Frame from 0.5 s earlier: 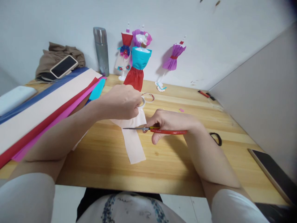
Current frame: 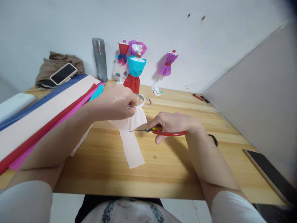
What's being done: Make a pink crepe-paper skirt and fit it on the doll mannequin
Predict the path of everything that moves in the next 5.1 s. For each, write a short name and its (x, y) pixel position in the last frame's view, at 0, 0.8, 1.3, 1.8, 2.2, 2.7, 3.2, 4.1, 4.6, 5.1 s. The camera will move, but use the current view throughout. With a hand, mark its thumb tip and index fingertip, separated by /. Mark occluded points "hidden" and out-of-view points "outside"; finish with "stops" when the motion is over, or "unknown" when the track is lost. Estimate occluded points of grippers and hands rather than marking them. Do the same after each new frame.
scissors with red and yellow handles: (153, 133) (158, 133) (154, 134) (154, 135) (154, 135) (154, 135) (155, 136) (157, 134) (157, 135) (159, 134)
pale pink crepe-paper skirt: (130, 121) (134, 124) (133, 125) stops
thin white tape roll: (137, 101) (142, 106) (140, 109) (140, 110) (140, 111) (140, 111) (140, 106) (141, 109) stops
left hand: (127, 109)/(125, 113) (132, 112)/(130, 116) (132, 113)/(130, 117) (133, 114)/(130, 119) (133, 114)/(130, 118) (132, 114)/(130, 118) (130, 112)/(127, 117) (130, 115)/(129, 118) stops

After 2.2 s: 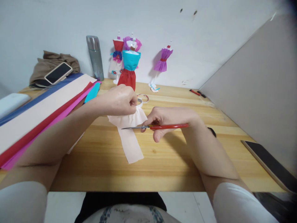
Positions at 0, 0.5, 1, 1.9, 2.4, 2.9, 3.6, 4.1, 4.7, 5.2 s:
scissors with red and yellow handles: (151, 127) (151, 127) (153, 128) (154, 126) (154, 127) (156, 126) (159, 124) (156, 130) (154, 130) (163, 130)
pale pink crepe-paper skirt: (129, 119) (129, 119) (129, 117) (129, 118) (129, 120) (129, 119) (133, 117) (134, 111) (128, 95) (140, 109)
thin white tape roll: (136, 103) (136, 103) (135, 98) (137, 101) (137, 102) (137, 101) (142, 100) (140, 91) (137, 72) (143, 86)
left hand: (129, 107)/(126, 110) (128, 107)/(126, 110) (126, 105)/(123, 110) (126, 108)/(125, 111) (127, 108)/(125, 112) (126, 107)/(125, 112) (132, 105)/(132, 110) (130, 100)/(132, 103) (129, 81)/(129, 88) unknown
right hand: (156, 149)/(147, 138) (153, 145)/(146, 138) (157, 152)/(147, 137) (155, 143)/(146, 135) (154, 144)/(146, 137) unknown

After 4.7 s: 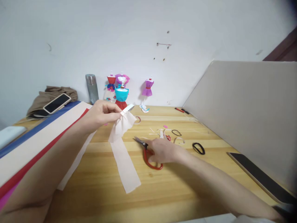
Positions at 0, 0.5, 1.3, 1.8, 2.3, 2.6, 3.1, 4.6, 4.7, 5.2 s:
pale pink crepe-paper skirt: (122, 126) (132, 138) (160, 133) (152, 135) (141, 123) (132, 120) (123, 108) (123, 111) (123, 109) (123, 108)
thin white tape roll: (127, 109) (133, 120) (156, 116) (151, 120) (148, 111) (143, 109) (138, 99) (136, 100) stops
right hand: (153, 157)/(150, 151) (145, 114)/(136, 121) (175, 96)/(160, 113) (177, 97)/(158, 115) (171, 99)/(157, 112) (154, 107)/(149, 114) (143, 99)/(142, 102) (140, 103)/(140, 105) (140, 102)/(140, 105) (138, 100)/(139, 103)

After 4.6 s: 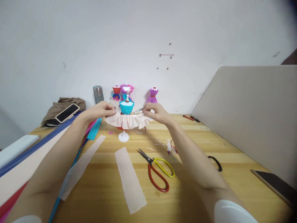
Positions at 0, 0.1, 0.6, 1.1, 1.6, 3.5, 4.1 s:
thin white tape roll: (140, 111) (140, 110) (139, 109) (138, 109) (138, 107) (138, 102) hidden
left hand: (117, 114)/(111, 117) (118, 113)/(112, 116) (118, 111)/(115, 113) (119, 111)/(113, 114) (120, 111)/(113, 113) (120, 108)/(118, 111) (122, 108)/(121, 110)
right hand: (144, 113)/(144, 116) (144, 113)/(144, 115) (143, 111)/(143, 113) (141, 111)/(141, 113) (140, 110)/(140, 112) (139, 106)/(139, 110) (133, 108)/(134, 110)

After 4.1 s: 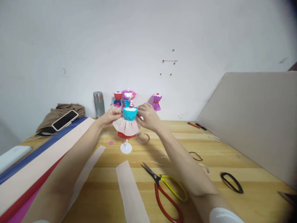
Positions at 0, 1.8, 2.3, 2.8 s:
left hand: (124, 116)/(123, 118) (129, 118)/(130, 118) unknown

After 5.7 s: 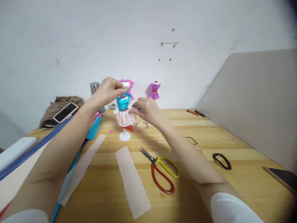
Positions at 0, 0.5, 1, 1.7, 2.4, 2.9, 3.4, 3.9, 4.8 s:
thin white tape roll: (135, 108) (139, 116) (141, 110) (142, 100) (138, 103) (138, 104) (137, 104) (137, 104) (136, 109)
left hand: (127, 92)/(124, 94) (129, 91)/(125, 93) (127, 92)/(124, 93) (127, 92)/(125, 94) (125, 91)/(126, 94) (123, 92)/(126, 86) (123, 92)/(126, 89) (123, 87)/(126, 90) (135, 125)/(136, 130)
right hand: (129, 110)/(133, 110) (132, 111)/(133, 113) (143, 112)/(134, 108) (142, 106)/(136, 103) (139, 108)/(134, 106) (137, 110)/(132, 110) (136, 110)/(132, 109) (137, 110)/(132, 110) (137, 112)/(130, 101)

